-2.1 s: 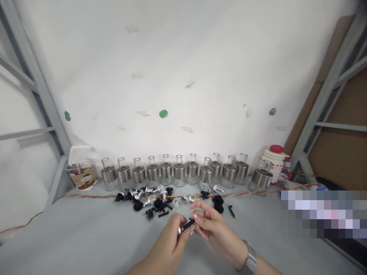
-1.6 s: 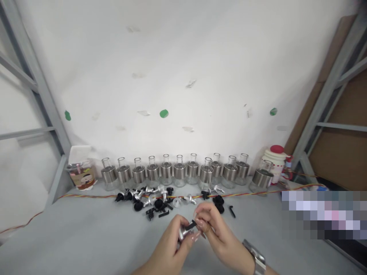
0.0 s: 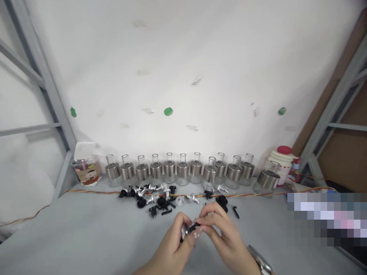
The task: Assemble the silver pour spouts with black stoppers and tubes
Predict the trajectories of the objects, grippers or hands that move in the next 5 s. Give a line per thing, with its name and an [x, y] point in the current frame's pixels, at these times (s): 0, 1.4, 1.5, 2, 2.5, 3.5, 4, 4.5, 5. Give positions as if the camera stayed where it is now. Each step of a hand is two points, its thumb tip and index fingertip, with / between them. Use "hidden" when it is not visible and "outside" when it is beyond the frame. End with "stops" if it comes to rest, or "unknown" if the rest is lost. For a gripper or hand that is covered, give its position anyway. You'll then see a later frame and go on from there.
silver pour spout with black stopper: [187, 230] [191, 231] [190, 232] [191, 235] [193, 239] [191, 242] stops
left hand: [195, 229]/[192, 234] [190, 222]/[192, 239] [190, 221]/[192, 238] [192, 222]/[192, 237] [193, 222]/[193, 238] [193, 222]/[195, 241] [192, 220]/[194, 239] [194, 223]/[192, 238] [192, 219]/[193, 238]

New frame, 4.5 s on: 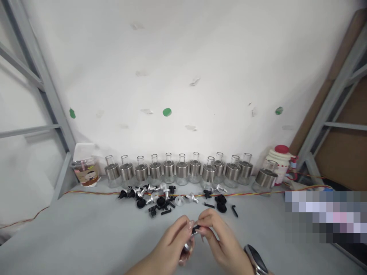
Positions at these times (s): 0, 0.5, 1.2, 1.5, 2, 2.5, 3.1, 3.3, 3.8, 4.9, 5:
silver pour spout with black stopper: [189, 241] [189, 241] [185, 235] hidden hidden hidden [127, 193] stops
black plastic tube: [196, 228] [195, 228] [192, 222] [174, 218] [144, 197] [127, 185] stops
black ribbed stopper: [153, 211] [153, 211] [153, 211] [153, 211] [153, 211] [153, 211] [164, 209] [167, 208] [177, 206] [180, 221] [180, 220]
silver pour spout: [193, 198] [193, 198] [193, 198] [193, 198] [193, 198] [193, 198] [193, 198] [191, 200] [197, 204] [188, 222] [187, 221]
left hand: [193, 222]/[191, 237] [191, 218]/[192, 237] [187, 213]/[188, 229] [188, 212]/[175, 226] [144, 179]/[144, 185] [132, 183]/[125, 186] [161, 206]/[152, 200] [157, 210]/[157, 203] [176, 211]/[181, 194] [177, 207]/[181, 223] [179, 209]/[183, 220]
right hand: [204, 228]/[197, 231] [201, 222]/[201, 230] [203, 219]/[196, 221] [203, 219]/[195, 208] [199, 220]/[192, 208] [196, 219]/[190, 207] [201, 206]/[195, 193] [198, 208]/[190, 198] [200, 207]/[194, 193] [190, 217]/[194, 230] [189, 219]/[193, 231]

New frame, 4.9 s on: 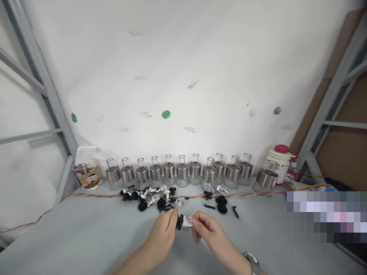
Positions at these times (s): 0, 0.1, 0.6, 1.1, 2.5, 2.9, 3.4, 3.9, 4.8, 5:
black ribbed stopper: [179, 222] [179, 221] [182, 227] [183, 225] [193, 228] [193, 228] [183, 216] stops
silver pour spout: [187, 222] [186, 222] [187, 227] [187, 226] [193, 222] [194, 222] [182, 206] stops
left hand: [177, 209]/[181, 224] [179, 211]/[184, 222] [186, 231]/[185, 219] [184, 218]/[186, 227] [191, 218]/[196, 226] [192, 220]/[196, 228] [179, 201]/[188, 218] [176, 197]/[185, 216] [179, 200]/[188, 216] [179, 200]/[188, 216]
right hand: [189, 218]/[194, 231] [189, 220]/[193, 232] [190, 227]/[193, 239] [188, 224]/[194, 235] [194, 218]/[185, 222] [196, 217]/[185, 223] [204, 202]/[199, 189] [215, 199]/[212, 197] [212, 199]/[211, 198] [214, 199]/[211, 200]

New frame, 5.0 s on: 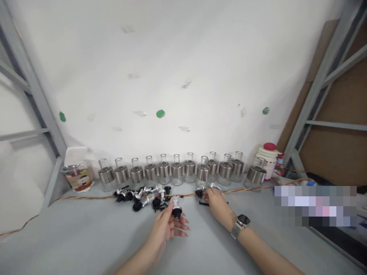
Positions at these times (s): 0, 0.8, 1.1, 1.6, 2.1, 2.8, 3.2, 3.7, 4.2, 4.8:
black ribbed stopper: [177, 212] [179, 220] [179, 221] [179, 222] [179, 224] hidden hidden hidden hidden hidden
silver pour spout: [177, 203] [183, 215] [186, 220] [187, 221] [181, 217] [173, 213] [175, 221] [174, 217] [180, 221] [184, 224]
black plastic tube: [204, 203] hidden hidden hidden [202, 204] [193, 207] [187, 220] [184, 220] [191, 210] [188, 221]
left hand: [174, 199]/[182, 214] [191, 219]/[189, 219] [194, 223]/[192, 226] [190, 219]/[189, 227] [182, 207]/[185, 217] [183, 210]/[180, 217] [186, 216]/[182, 225] [185, 212]/[177, 221] [183, 224]/[185, 218] [186, 228]/[188, 206]
right hand: [208, 196]/[205, 197] [195, 197]/[194, 202] [191, 209]/[191, 211] [188, 212]/[189, 213] [198, 200]/[200, 199] [195, 199]/[194, 206] [190, 210]/[190, 216] [187, 213]/[191, 228] [194, 199]/[198, 214] [190, 212]/[197, 225]

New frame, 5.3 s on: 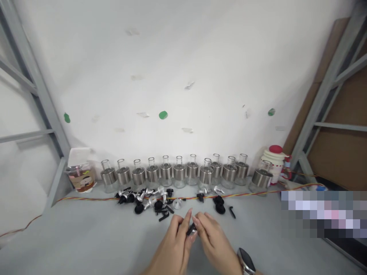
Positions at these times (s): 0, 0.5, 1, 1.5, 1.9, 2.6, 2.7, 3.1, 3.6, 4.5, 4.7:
silver pour spout: [192, 231] [191, 230] [186, 230] [180, 237] [180, 237] [140, 215] [135, 213] [119, 204] stops
black plastic tube: [191, 229] [191, 225] [189, 222] [186, 223] [186, 223] [133, 188] hidden hidden hidden hidden hidden
black ribbed stopper: [158, 206] [158, 206] [158, 206] [158, 206] [158, 206] [158, 206] [158, 206] [158, 206] [161, 205] [167, 201] [174, 211]
silver pour spout: [177, 204] [177, 204] [177, 204] [177, 204] [177, 204] [177, 204] [177, 204] [177, 204] [177, 204] [183, 219] [193, 214]
left hand: [190, 235]/[192, 210] [191, 228]/[198, 222] [186, 217]/[193, 217] [185, 213]/[187, 223] [183, 212]/[186, 219] [137, 186]/[134, 184] [128, 193]/[125, 193] [146, 204]/[144, 195] [158, 203]/[160, 201] [166, 192]/[168, 203] [174, 200]/[172, 213]
right hand: [195, 220]/[196, 234] [195, 220]/[193, 230] [194, 219]/[193, 228] [186, 232]/[182, 220] [188, 230]/[181, 217] [187, 234]/[178, 215] [187, 238]/[176, 220] [187, 244]/[180, 238] [189, 237]/[181, 231] [187, 228]/[180, 217] [196, 222]/[188, 213]

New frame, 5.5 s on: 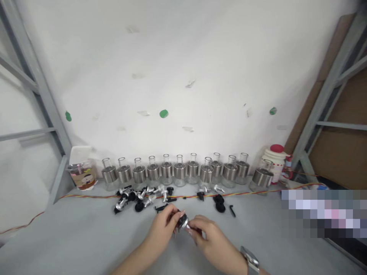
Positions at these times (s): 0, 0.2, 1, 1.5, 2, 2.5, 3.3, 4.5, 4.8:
black ribbed stopper: [180, 220] [182, 210] [187, 222] [189, 226] [187, 224] [189, 226] [189, 225] [188, 225] [184, 209]
silver pour spout: [185, 224] [186, 219] [189, 233] [190, 238] [188, 235] [190, 236] [190, 235] [190, 235] [185, 218]
left hand: [183, 212]/[181, 221] [186, 222]/[183, 207] [190, 235]/[186, 217] [190, 238]/[187, 226] [189, 237]/[186, 223] [190, 238]/[187, 229] [193, 239]/[188, 221] [191, 234]/[190, 223] [181, 219]/[184, 202]
right hand: [189, 229]/[188, 237] [186, 223]/[186, 232] [190, 241]/[187, 221] [192, 243]/[195, 237] [193, 242]/[187, 226] [195, 242]/[193, 234] [194, 241]/[195, 235] [194, 245]/[193, 240] [188, 235]/[188, 218]

